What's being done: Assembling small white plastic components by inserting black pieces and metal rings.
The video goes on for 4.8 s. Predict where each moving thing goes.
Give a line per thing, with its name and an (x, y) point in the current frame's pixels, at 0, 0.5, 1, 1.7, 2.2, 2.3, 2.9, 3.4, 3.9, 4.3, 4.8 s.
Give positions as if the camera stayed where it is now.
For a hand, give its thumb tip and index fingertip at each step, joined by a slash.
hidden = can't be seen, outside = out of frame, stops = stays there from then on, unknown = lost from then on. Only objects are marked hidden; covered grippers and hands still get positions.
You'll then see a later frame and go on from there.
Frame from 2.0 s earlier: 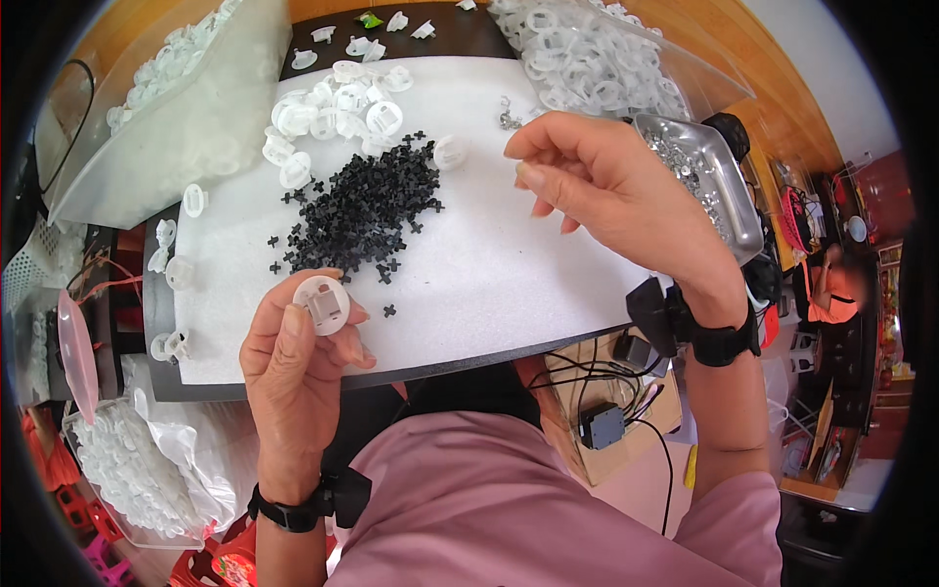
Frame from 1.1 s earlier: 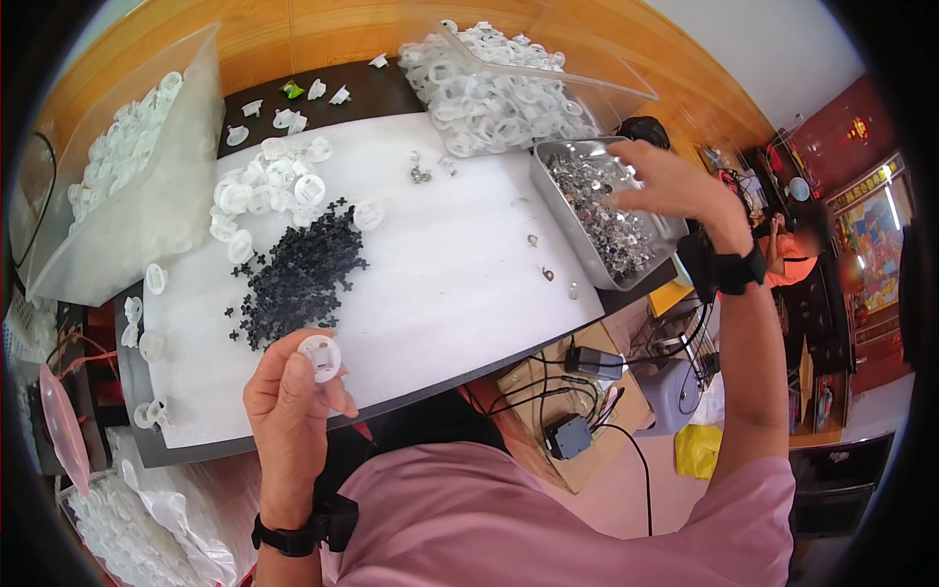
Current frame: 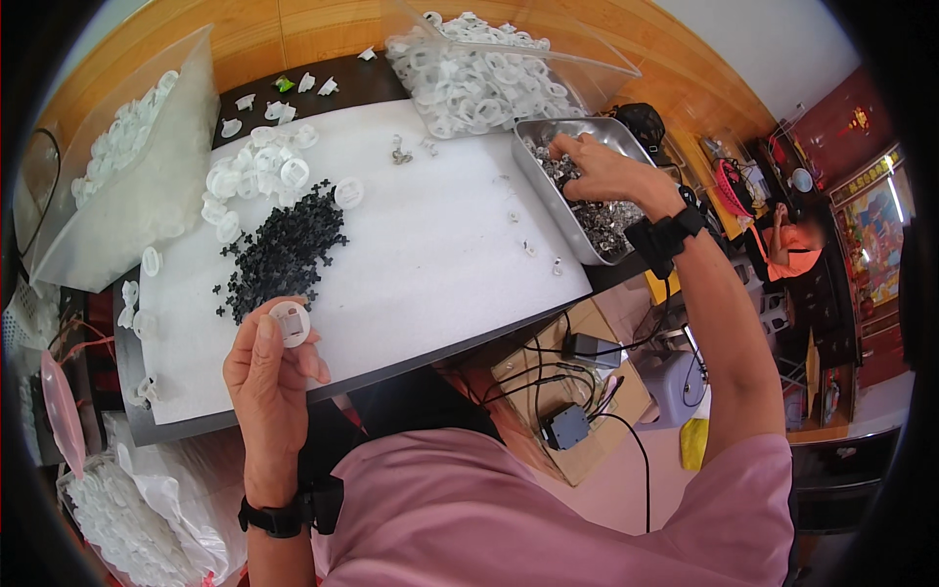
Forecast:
handful of small metal rings: hidden (576, 160) (596, 137) (406, 185) (410, 193) (410, 193) (396, 204) stops
right hand: (575, 190)/(557, 157) (582, 181)/(566, 157) (601, 158)/(588, 143) (418, 193)/(404, 178) (446, 178)/(439, 158) (443, 176)/(436, 154) (440, 214)/(424, 202) (365, 257)/(352, 238) (325, 340)/(305, 306) (454, 220)/(448, 212) (428, 228)/(431, 225)

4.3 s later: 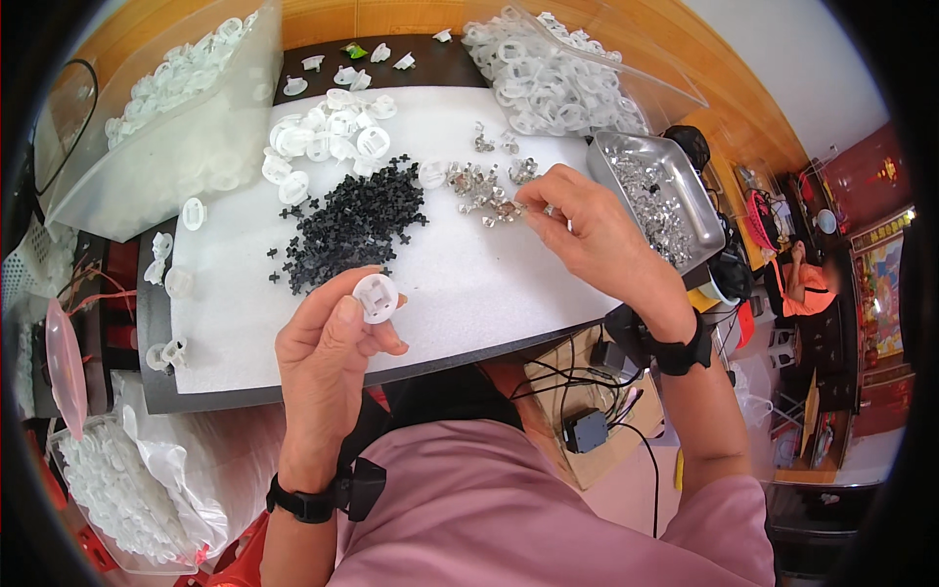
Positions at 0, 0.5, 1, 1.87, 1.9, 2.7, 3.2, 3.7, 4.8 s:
small metal ring: hidden hidden (465, 254) (466, 254) (466, 254) (377, 308) (382, 300) (376, 297) hidden
left hand: (345, 297)/(372, 268) (334, 289)/(374, 269) (333, 287)/(374, 269) (330, 286)/(377, 274) (329, 285)/(376, 273) (337, 287)/(382, 283) (350, 286)/(385, 284) (356, 290)/(380, 279) (354, 291)/(374, 275)
right hand: (538, 217)/(532, 208) (505, 220)/(506, 217) (494, 251)/(481, 245) (481, 256)/(490, 252) (482, 256)/(490, 251) (416, 314)/(389, 301) (420, 322)/(404, 297) (397, 306)/(394, 300) (389, 302)/(395, 312)

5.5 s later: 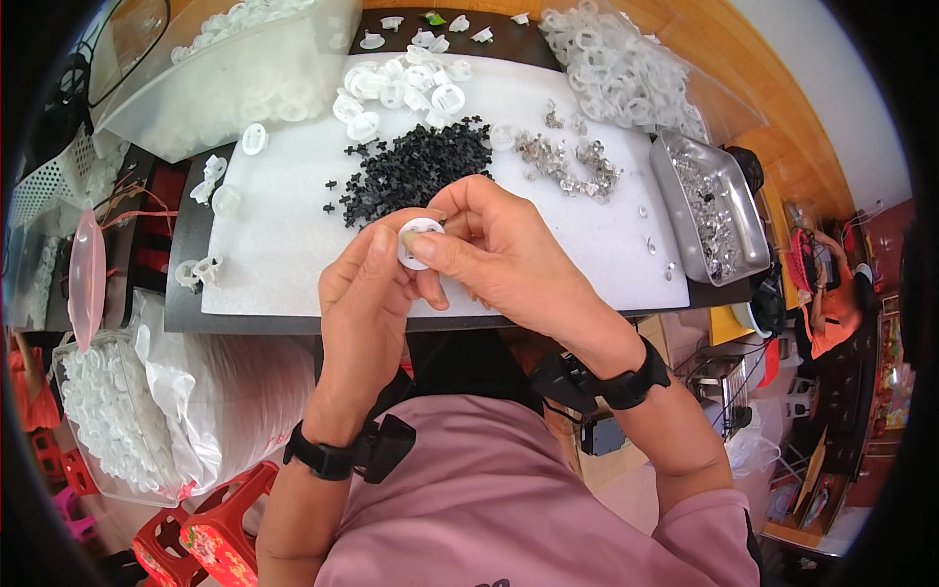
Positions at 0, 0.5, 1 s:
white round plastic cap: (421, 242) (245, 224) (257, 238)
left hand: (381, 227)/(434, 216) (203, 235)/(245, 198) (215, 247)/(262, 211)
right hand: (414, 235)/(433, 232) (493, 201)/(488, 190) (467, 261)/(452, 248)

